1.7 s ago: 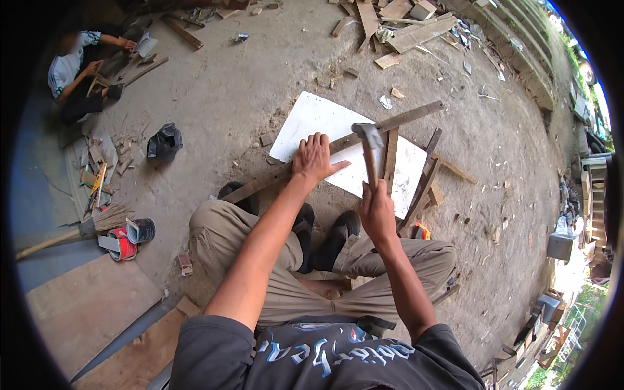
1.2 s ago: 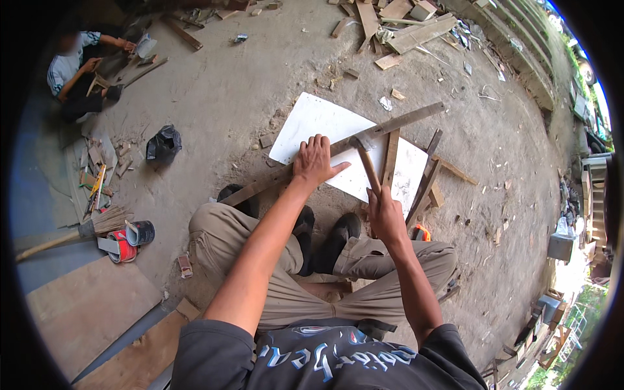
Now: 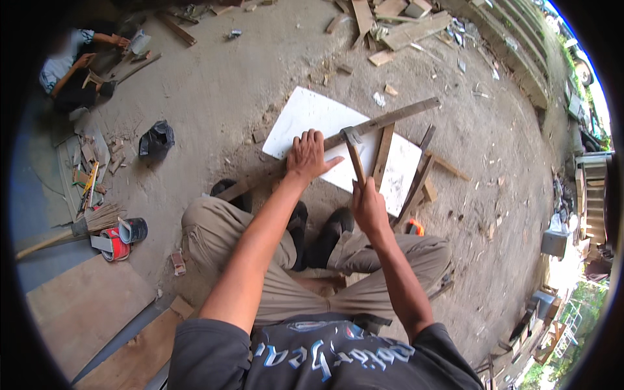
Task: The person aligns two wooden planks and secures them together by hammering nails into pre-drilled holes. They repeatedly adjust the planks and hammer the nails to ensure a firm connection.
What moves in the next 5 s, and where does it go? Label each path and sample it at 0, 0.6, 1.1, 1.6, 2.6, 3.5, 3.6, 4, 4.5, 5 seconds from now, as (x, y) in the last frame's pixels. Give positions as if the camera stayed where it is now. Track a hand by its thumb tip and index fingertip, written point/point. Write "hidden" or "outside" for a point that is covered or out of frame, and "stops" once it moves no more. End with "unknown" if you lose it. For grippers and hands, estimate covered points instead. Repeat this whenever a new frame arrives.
claw hammer with wooden handle: (357, 162) (359, 158) (377, 147) (417, 181) (440, 355) stops
long wooden plank: (330, 143) (331, 141) (330, 139) (328, 138) (307, 109) (325, 99) (325, 104) (343, 140) (367, 155) (370, 218)
short wooden plank: (382, 158) (382, 158) (382, 158) (382, 158) (381, 146) (366, 205) (371, 220) (400, 293) (405, 324) (423, 320)
left hand: (341, 157)/(317, 134) (342, 156)/(317, 136) (341, 156)/(316, 135) (335, 147)/(316, 133) (313, 122)/(297, 104) (339, 111)/(322, 72) (351, 112)/(331, 88) (362, 111)/(355, 141) (382, 177)/(377, 126) (401, 218)/(383, 205)
right hand: (358, 181)/(366, 181) (360, 178)/(368, 180) (367, 173)/(371, 175) (385, 171)/(387, 174) (359, 153)/(374, 149) (355, 212)/(356, 184) (359, 222)/(361, 191) (380, 262)/(391, 221) (382, 279)/(406, 232) (410, 266)/(415, 229)

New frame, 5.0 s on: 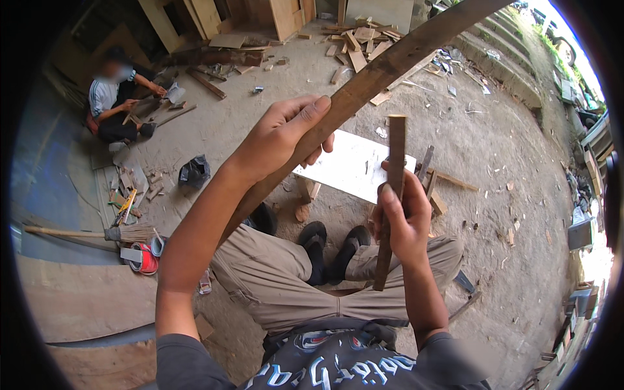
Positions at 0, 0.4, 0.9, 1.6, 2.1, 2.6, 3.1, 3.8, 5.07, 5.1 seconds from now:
long wooden plank: (327, 122) (346, 205) (351, 232) (342, 225) (322, 182) (243, 123) (245, 132) (268, 98) (337, 87) (338, 85)
short wooden plank: (392, 200) (398, 204) (389, 203) (396, 209) (395, 215) (373, 174) (373, 166) (405, 179) (360, 146) (363, 145)
left hand: (330, 103)/(340, 127) (343, 192)/(352, 215) (350, 224)/(352, 244) (352, 231)/(350, 235) (321, 192)/(314, 184) (275, 140)/(261, 137) (267, 143)/(257, 141) (266, 103)/(270, 106) (337, 110)/(345, 105) (337, 105)/(345, 100)
right hand: (385, 190)/(386, 169) (413, 186)/(412, 179) (400, 199)/(404, 196) (394, 199)/(404, 196) (384, 197)/(395, 194) (354, 188)/(380, 165) (360, 178)/(381, 155) (394, 171)/(409, 162) (347, 151)/(354, 138) (349, 150)/(356, 137)

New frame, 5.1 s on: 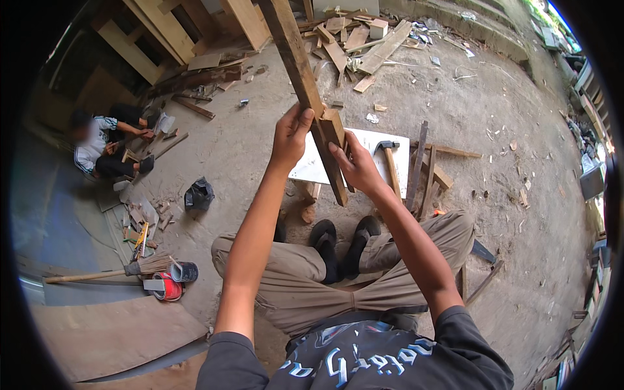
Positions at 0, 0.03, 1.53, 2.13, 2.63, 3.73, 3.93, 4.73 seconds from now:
long wooden plank: (304, 86) (304, 84) (242, 108) (311, 106) (302, 85) (271, 78) (296, 68) (306, 100)
short wooden plank: (336, 141) (338, 140) (364, 160) (403, 49) (407, 75) (359, 101) (360, 99) (348, 111)
left hand: (309, 109)/(318, 101) (307, 105)/(316, 97) (252, 116)/(257, 97) (268, 124)/(270, 118) (278, 84)/(324, 90) (260, 98)/(294, 84) (289, 98)/(312, 91) (314, 104)/(312, 103)
right hand: (332, 147)/(337, 132) (333, 145)/(338, 130) (380, 121)/(369, 128) (400, 15)/(401, 18) (401, 5)/(393, 17) (356, 109)/(364, 90) (365, 111)/(367, 90) (356, 122)/(357, 103)

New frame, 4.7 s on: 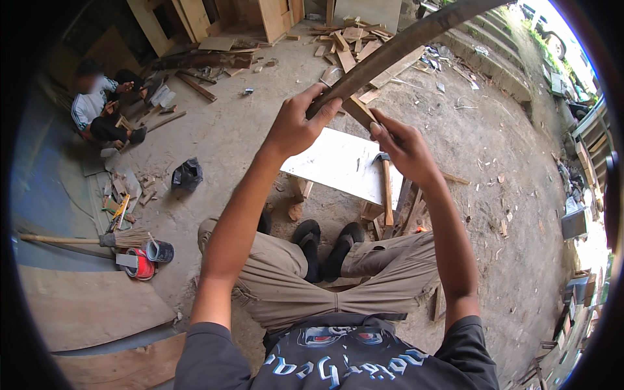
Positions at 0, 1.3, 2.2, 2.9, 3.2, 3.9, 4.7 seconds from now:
claw hammer with wooden handle: (387, 185) (387, 185) (394, 180) (421, 140) (417, 132) (388, 110) (390, 110)
long wooden plank: (331, 97) (349, 123) (354, 128) (341, 133) (338, 141) (356, 134) (358, 133)
short wooden plank: (366, 117) (353, 161) (359, 157) (357, 161) (355, 169) (356, 165) (357, 163)
left hand: (340, 103)/(336, 102) (361, 137)/(352, 121) (362, 144)/(350, 126) (368, 146)/(347, 131) (375, 151)/(353, 137) (365, 152)/(351, 128) (363, 151)/(358, 127)
right hand: (373, 129)/(374, 112) (356, 151)/(355, 135) (391, 193)/(397, 196) (432, 182)/(431, 167) (426, 170)/(430, 159) (404, 141)/(410, 130) (399, 142)/(409, 131)

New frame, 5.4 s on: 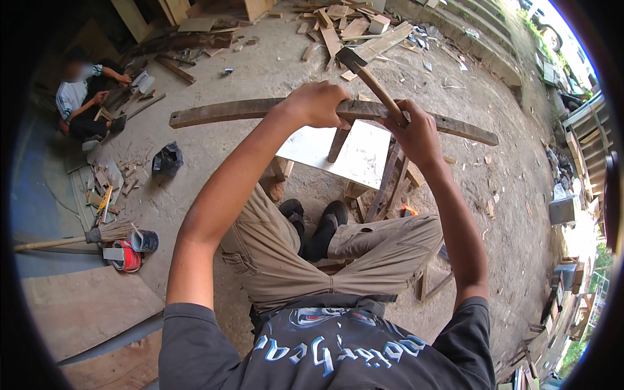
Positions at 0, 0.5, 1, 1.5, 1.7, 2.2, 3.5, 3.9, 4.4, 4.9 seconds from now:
claw hammer with wooden handle: (378, 90) (374, 88) (375, 90) (395, 106) (403, 111) (400, 99) (345, 88) (352, 85) stops
left hand: (344, 129)/(343, 100) (345, 132)/(326, 103) (346, 134)/(325, 109) (350, 137)/(326, 110) (351, 137)/(328, 111) (347, 133)/(325, 109) (332, 125)/(325, 103) (353, 124)/(347, 109) (351, 120)/(353, 113) (353, 119)/(355, 113)
right hand: (382, 120)/(395, 110) (383, 121)/(393, 109) (382, 122)/(394, 112) (412, 143)/(419, 146) (421, 148)/(426, 151) (421, 147)/(427, 150) (357, 116)/(363, 97) (363, 115)/(367, 99) stops

